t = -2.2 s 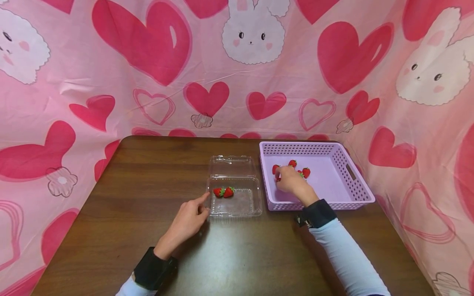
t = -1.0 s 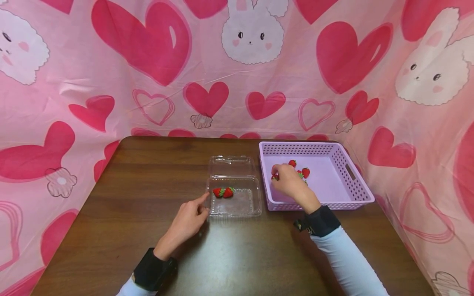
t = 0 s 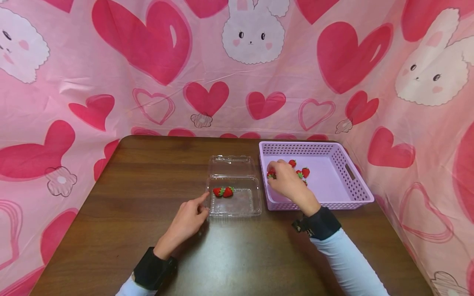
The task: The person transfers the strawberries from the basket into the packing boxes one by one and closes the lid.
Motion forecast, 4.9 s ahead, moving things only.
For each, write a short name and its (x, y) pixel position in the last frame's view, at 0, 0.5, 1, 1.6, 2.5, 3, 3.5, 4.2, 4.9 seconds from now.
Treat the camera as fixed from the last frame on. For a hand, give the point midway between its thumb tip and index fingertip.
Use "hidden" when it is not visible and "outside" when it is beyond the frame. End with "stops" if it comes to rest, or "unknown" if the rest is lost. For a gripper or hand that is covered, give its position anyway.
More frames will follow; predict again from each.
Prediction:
red strawberry: (271, 174) (266, 175) (261, 178) (254, 181) (245, 186) (241, 188) (238, 189) stops
right hand: (270, 176) (265, 177) (258, 181) (251, 184) (243, 189) (238, 193) stops

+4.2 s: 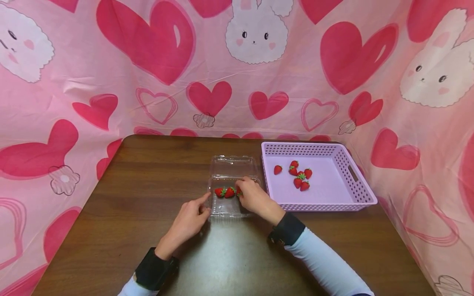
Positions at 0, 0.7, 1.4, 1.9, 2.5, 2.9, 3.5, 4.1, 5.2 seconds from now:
right hand: (237, 196) (237, 196) (235, 194) (234, 193) (237, 193) (241, 192) (249, 189) (256, 186) (276, 181)

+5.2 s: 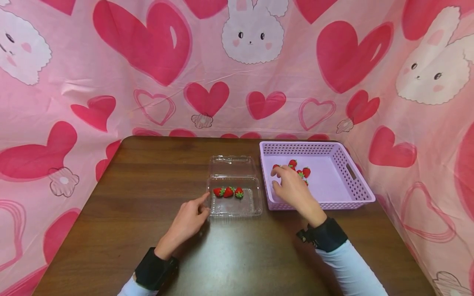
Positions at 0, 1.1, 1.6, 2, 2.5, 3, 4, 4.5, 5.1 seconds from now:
right hand: (274, 180) (292, 182) (298, 183) (301, 183) (304, 186) (303, 186) (304, 189) (302, 189) (299, 185)

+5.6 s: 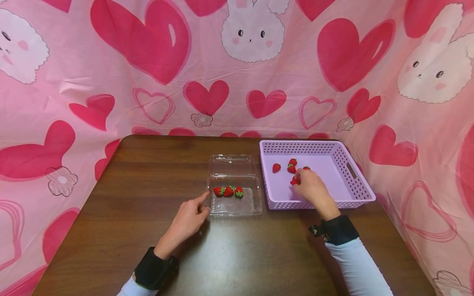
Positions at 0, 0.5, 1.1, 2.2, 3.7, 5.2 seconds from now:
red strawberry: (295, 181) (291, 180) (286, 179) (279, 177) (262, 180) (250, 187)
right hand: (295, 185) (293, 182) (289, 181) (282, 179) (262, 183) (248, 191)

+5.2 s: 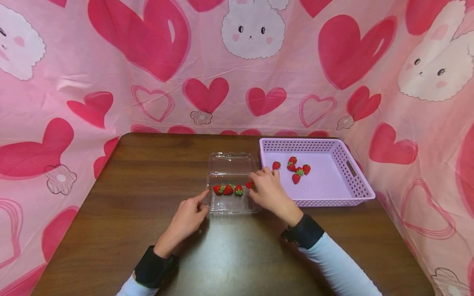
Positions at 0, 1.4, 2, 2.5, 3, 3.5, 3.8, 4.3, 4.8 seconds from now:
right hand: (248, 189) (244, 190) (246, 192) (245, 186) (250, 179) (264, 172) (273, 170) (278, 173) (283, 175)

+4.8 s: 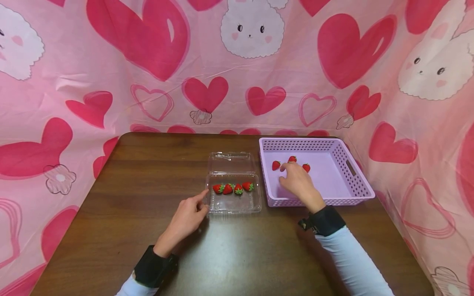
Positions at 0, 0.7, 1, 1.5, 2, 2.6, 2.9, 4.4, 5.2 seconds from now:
right hand: (283, 175) (290, 173) (292, 177) (294, 181) (292, 183) (291, 186) (291, 186) (287, 180) (284, 176)

